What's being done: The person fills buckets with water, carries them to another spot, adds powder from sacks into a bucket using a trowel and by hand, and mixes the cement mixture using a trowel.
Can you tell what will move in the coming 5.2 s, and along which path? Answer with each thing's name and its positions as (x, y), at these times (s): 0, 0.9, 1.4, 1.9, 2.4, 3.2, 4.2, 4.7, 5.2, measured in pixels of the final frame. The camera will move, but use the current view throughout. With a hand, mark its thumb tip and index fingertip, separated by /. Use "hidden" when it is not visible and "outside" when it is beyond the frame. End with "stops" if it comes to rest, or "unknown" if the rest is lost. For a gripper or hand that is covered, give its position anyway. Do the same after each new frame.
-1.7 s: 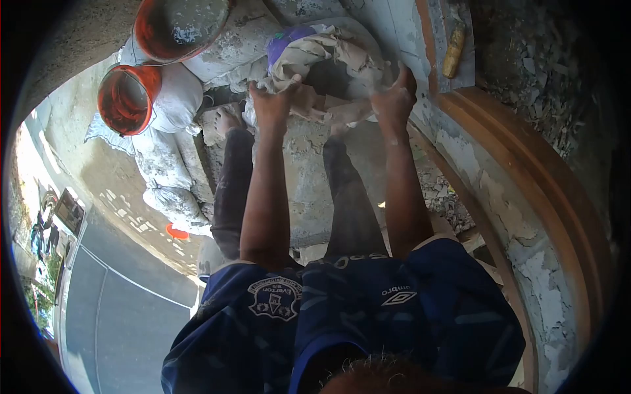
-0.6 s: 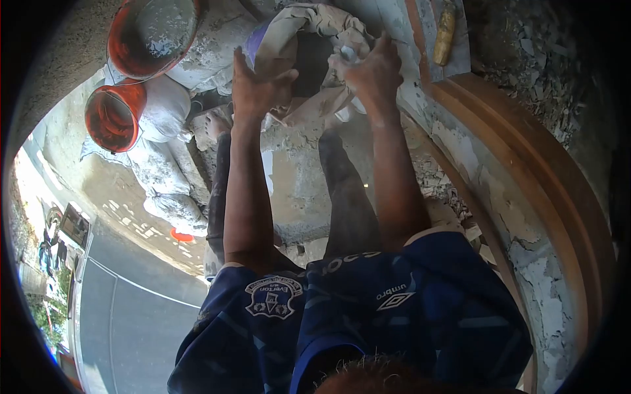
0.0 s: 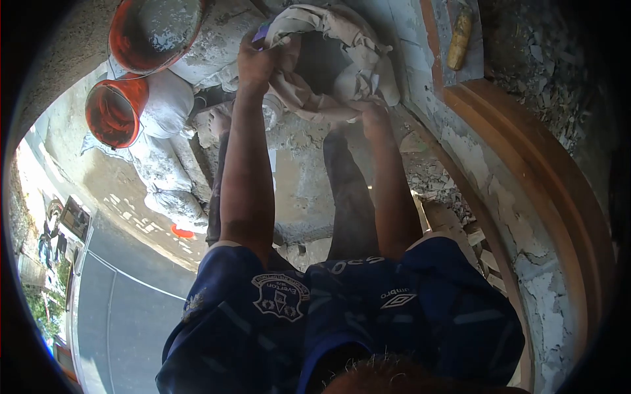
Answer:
purple and brown paper cement sack: (325, 63) (318, 56) (315, 65) (302, 65) (303, 63) (306, 66) (308, 66) (298, 73) (268, 73)
wooden-handled trowel: (463, 16) (463, 16) (460, 15) (334, 85) (324, 71) (332, 71) (358, 86) (226, 31) (149, 21)
left hand: (291, 45)/(270, 37) (275, 33)/(265, 22) (259, 112)/(233, 99) (278, 93)/(267, 90) (281, 96)/(276, 95) (281, 94)/(280, 91) (275, 98)/(271, 92) (274, 102)/(265, 93) (268, 107)/(261, 101)
right hand: (355, 102)/(360, 89) (362, 27)/(369, 16) (441, 24)/(458, 21) (354, 115)/(363, 112) (336, 76)/(341, 75) (339, 81)/(342, 76) (389, 104)/(400, 94) (254, 40)/(292, 33) (164, 26)/(169, 14)

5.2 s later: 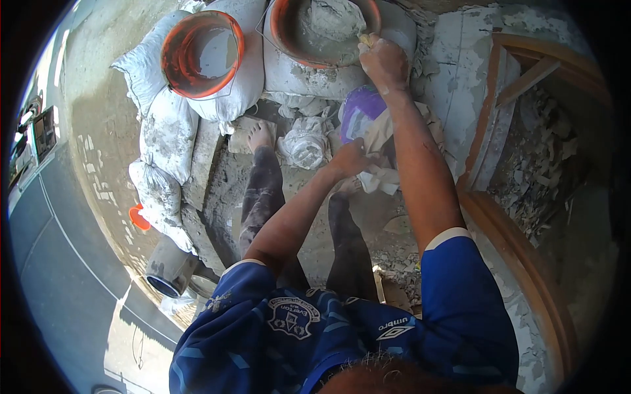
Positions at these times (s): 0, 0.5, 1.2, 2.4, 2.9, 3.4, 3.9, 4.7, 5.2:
purple and brown paper cement sack: (380, 133) (392, 140) (402, 147) (398, 147) (402, 152) (403, 153) (397, 146) (381, 140) (397, 141)
wooden-handled trowel: (349, 26) (418, 57) hidden (392, 149) (394, 159) (408, 165) (438, 159) (351, 16) (436, 177)
left hand: (377, 159)/(364, 149) (385, 157)/(367, 132) (382, 154)/(373, 144) (376, 149)/(370, 141) (378, 153)/(372, 143) (378, 149)/(370, 138) (370, 146)/(364, 132) (374, 141)/(363, 135) (381, 143)/(368, 137)
right hand: (365, 46)/(369, 40) (420, 92)/(424, 87) (410, 156)/(408, 159) (399, 160)/(400, 158) (397, 169)/(400, 167) (425, 182)/(428, 175) (461, 184)/(459, 185) (377, 43)/(378, 32) (449, 200)/(450, 197)

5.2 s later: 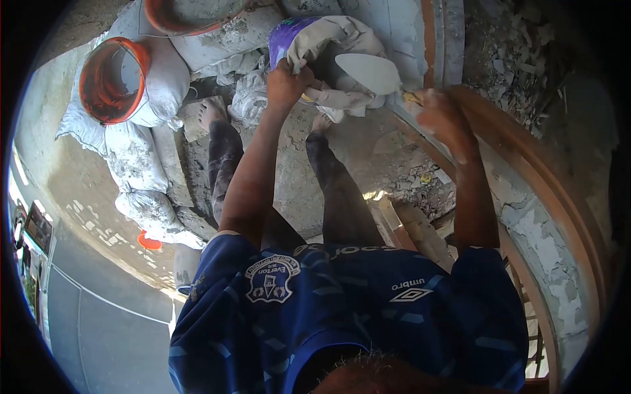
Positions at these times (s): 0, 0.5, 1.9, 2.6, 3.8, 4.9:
purple and brown paper cement sack: (327, 59) (331, 63) (330, 63) (324, 65) (325, 72) (312, 73)
wooden-handled trowel: (383, 81) (365, 71) (333, 67) (333, 69) (382, 35) outside
left hand: (307, 68)/(293, 67) (321, 80)/(313, 77) (311, 75)/(299, 77) (306, 69)/(296, 74) (312, 79)/(313, 69) (229, 53)/(215, 55)
right hand: (408, 102)/(410, 98) (378, 84)/(380, 86) (345, 75)/(344, 75) (345, 78)/(344, 71) (420, 65)/(414, 75) outside

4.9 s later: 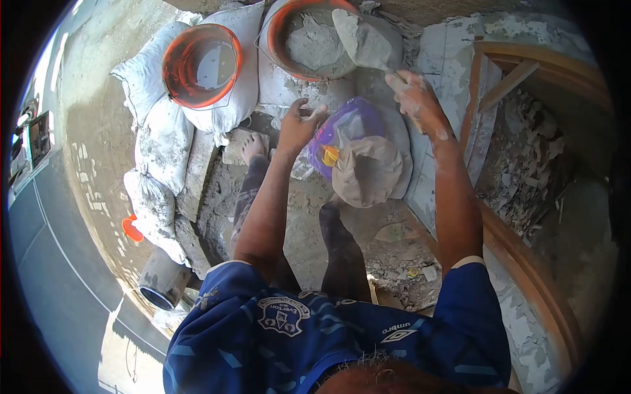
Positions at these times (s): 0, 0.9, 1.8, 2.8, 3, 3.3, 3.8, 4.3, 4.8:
wooden-handled trowel: (373, 51) (326, 41) (353, 13) (328, 35) (326, 27) (337, 34) (341, 5) outside outside
left hand: (327, 112)/(308, 105) (289, 66)/(294, 69) (294, 64)/(303, 68) (294, 64)/(301, 67) (295, 63)/(302, 66) (292, 62)/(300, 66) (292, 61)/(300, 64) (292, 55)/(298, 59) (291, 53)/(297, 58)
right hand: (388, 76)/(393, 81) (341, 59)/(343, 57) (374, 23)/(378, 21) (346, 51)/(347, 52) (348, 45)/(348, 47) (352, 48)/(352, 49) (361, 26)/(362, 28) (354, 7)/(356, 10) (345, 1)/(349, 1)

